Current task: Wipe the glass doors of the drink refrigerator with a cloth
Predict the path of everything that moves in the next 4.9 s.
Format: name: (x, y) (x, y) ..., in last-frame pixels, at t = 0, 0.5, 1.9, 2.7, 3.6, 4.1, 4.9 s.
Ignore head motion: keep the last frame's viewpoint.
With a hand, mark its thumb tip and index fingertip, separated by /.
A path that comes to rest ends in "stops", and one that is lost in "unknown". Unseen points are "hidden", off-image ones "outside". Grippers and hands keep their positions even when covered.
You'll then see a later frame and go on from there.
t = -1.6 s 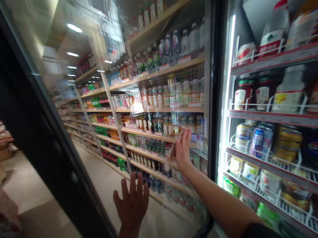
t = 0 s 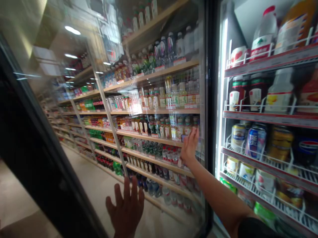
beige wiping cloth: (184, 149) (118, 124) (172, 162) (182, 164) (194, 169) (163, 180) (132, 183)
black-framed glass refrigerator door: (132, 116) (129, 114) (132, 118) (138, 117) (140, 122) (144, 129) (148, 129)
left hand: (140, 187)/(136, 179) (140, 188)/(136, 179) (142, 188)/(137, 179) (141, 187)/(136, 178) (143, 187)/(137, 178) (140, 200)/(132, 189) outside/(115, 231)
right hand: (186, 136)/(194, 127) (105, 154)/(103, 129) (180, 151)/(188, 140) (186, 158)/(190, 146) (198, 155)/(204, 145) (169, 183)/(157, 179) (139, 188)/(124, 183)

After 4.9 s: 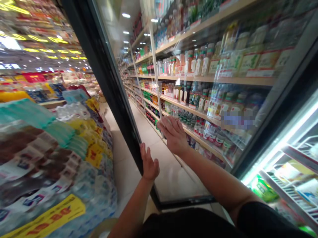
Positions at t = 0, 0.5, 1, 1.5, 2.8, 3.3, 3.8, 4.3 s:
beige wiping cloth: (163, 128) (177, 144) (213, 132) (230, 149) (187, 126) (180, 130) (171, 146) (170, 141)
black-framed glass refrigerator door: (186, 89) (188, 89) (183, 88) (180, 87) (191, 87) (195, 90) (195, 89) (185, 87)
left hand: (157, 161)/(149, 149) (159, 157)/(153, 148) (160, 154)/(158, 147) (160, 154)/(157, 147) (160, 154)/(158, 147) (160, 155)/(158, 147) (160, 155)/(158, 147) (162, 156)/(159, 148)
right hand: (168, 134)/(158, 124) (182, 151)/(172, 146) (212, 140)/(212, 131) (243, 142)/(254, 135) (191, 138)/(188, 127) (184, 140)/(176, 131) (175, 153)/(164, 147) (178, 145)/(166, 139)

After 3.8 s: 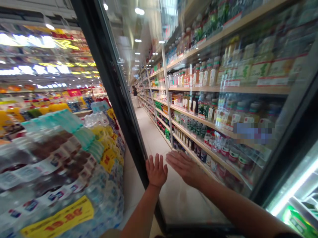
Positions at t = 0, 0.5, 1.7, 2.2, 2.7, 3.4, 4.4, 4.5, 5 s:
beige wiping cloth: (173, 156) (172, 150) (162, 123) (175, 102) (218, 130) (241, 151) (241, 151) (234, 151) (240, 160)
black-framed glass refrigerator door: (200, 99) (190, 98) (194, 92) (187, 89) (182, 87) (175, 84) (180, 87) stops
left hand: (164, 165)/(162, 157) (166, 167)/(163, 157) (162, 149)/(160, 140) (161, 148)/(159, 139) unknown
right hand: (177, 164)/(166, 157) (180, 156)/(167, 149) (164, 135)/(155, 124) (174, 119)/(166, 105) (220, 138)/(218, 125) (247, 145)/(259, 134) (246, 146)/(257, 135) (235, 150)/(242, 139) (260, 146)/(278, 139)

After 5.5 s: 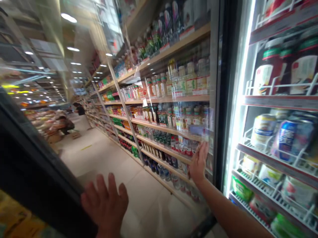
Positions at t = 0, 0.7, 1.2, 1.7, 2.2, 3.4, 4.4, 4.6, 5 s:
beige wiping cloth: (194, 162) (136, 168) (122, 186) (121, 203) (141, 186) (202, 150) (162, 151) (156, 154) (171, 148)
black-framed glass refrigerator door: (132, 107) (121, 121) (116, 127) (102, 134) (118, 119) (132, 112) (135, 112) stops
left hand: (122, 184)/(112, 176) (121, 199)/(109, 186) (114, 226)/(98, 208) outside (123, 213)/(110, 204) (127, 181)/(116, 174) unknown
right hand: (197, 153)/(204, 143) (142, 178)/(133, 164) (125, 201)/(117, 184) (124, 213)/(114, 198) (148, 194)/(138, 184) (208, 140)/(214, 130) (168, 156)/(159, 147) (160, 162)/(151, 153) (174, 148)/(167, 137)

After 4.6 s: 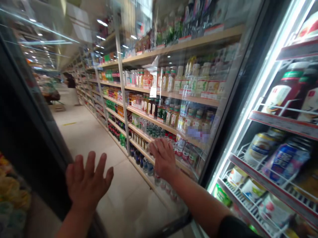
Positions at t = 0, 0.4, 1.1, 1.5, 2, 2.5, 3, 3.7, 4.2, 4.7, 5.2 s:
beige wiping cloth: (153, 148) (172, 145) (184, 128) (168, 127) (163, 115) (129, 111) (81, 146) (85, 119) (154, 143) (179, 162) (187, 157)
black-framed glass refrigerator door: (140, 98) (141, 99) (138, 93) (140, 93) (142, 94) (142, 94) (133, 93) (132, 96) (133, 98) (134, 90) (136, 87)
left hand: (114, 167)/(105, 157) (113, 166)/(107, 156) (110, 167)/(105, 157) (109, 166)/(105, 156) (111, 163)/(107, 153) (112, 163)/(106, 152) (106, 177)/(92, 166) (97, 188)/(81, 177) (113, 169)/(109, 157) (115, 167)/(110, 156) (115, 165)/(111, 156)
right hand: (156, 158)/(149, 147) (173, 146)/(171, 133) (185, 134)/(188, 120) (171, 136)/(163, 126) (162, 130)/(158, 116) (131, 129)/(122, 114) (94, 150)/(77, 143) (89, 139)/(69, 125) (154, 155)/(147, 144) (189, 154)/(197, 145) (199, 147)/(208, 140)

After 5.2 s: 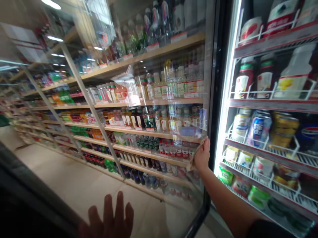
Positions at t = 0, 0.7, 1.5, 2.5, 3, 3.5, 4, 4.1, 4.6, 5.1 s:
beige wiping cloth: (195, 157) (196, 139) (174, 145) (154, 203) (149, 227) (192, 171) (179, 165) (158, 201) (170, 190) (154, 199)
black-framed glass refrigerator door: (122, 107) (120, 107) (121, 109) (128, 118) (133, 124) (130, 126) (134, 127) (134, 126) stops
left hand: (127, 203)/(123, 195) (127, 204)/(122, 197) (128, 203)/(121, 195) (129, 205)/(122, 197) (130, 208)/(124, 198) (131, 211)/(126, 200) (133, 210)/(127, 199) unknown
right hand: (201, 144)/(207, 135) (201, 129)/(205, 118) (177, 143)/(176, 129) (162, 206)/(148, 206) (155, 233)/(142, 236) (183, 160)/(181, 153) (177, 177)/(175, 165) (167, 206)/(159, 199) (174, 193)/(165, 188) (159, 200)/(147, 201)

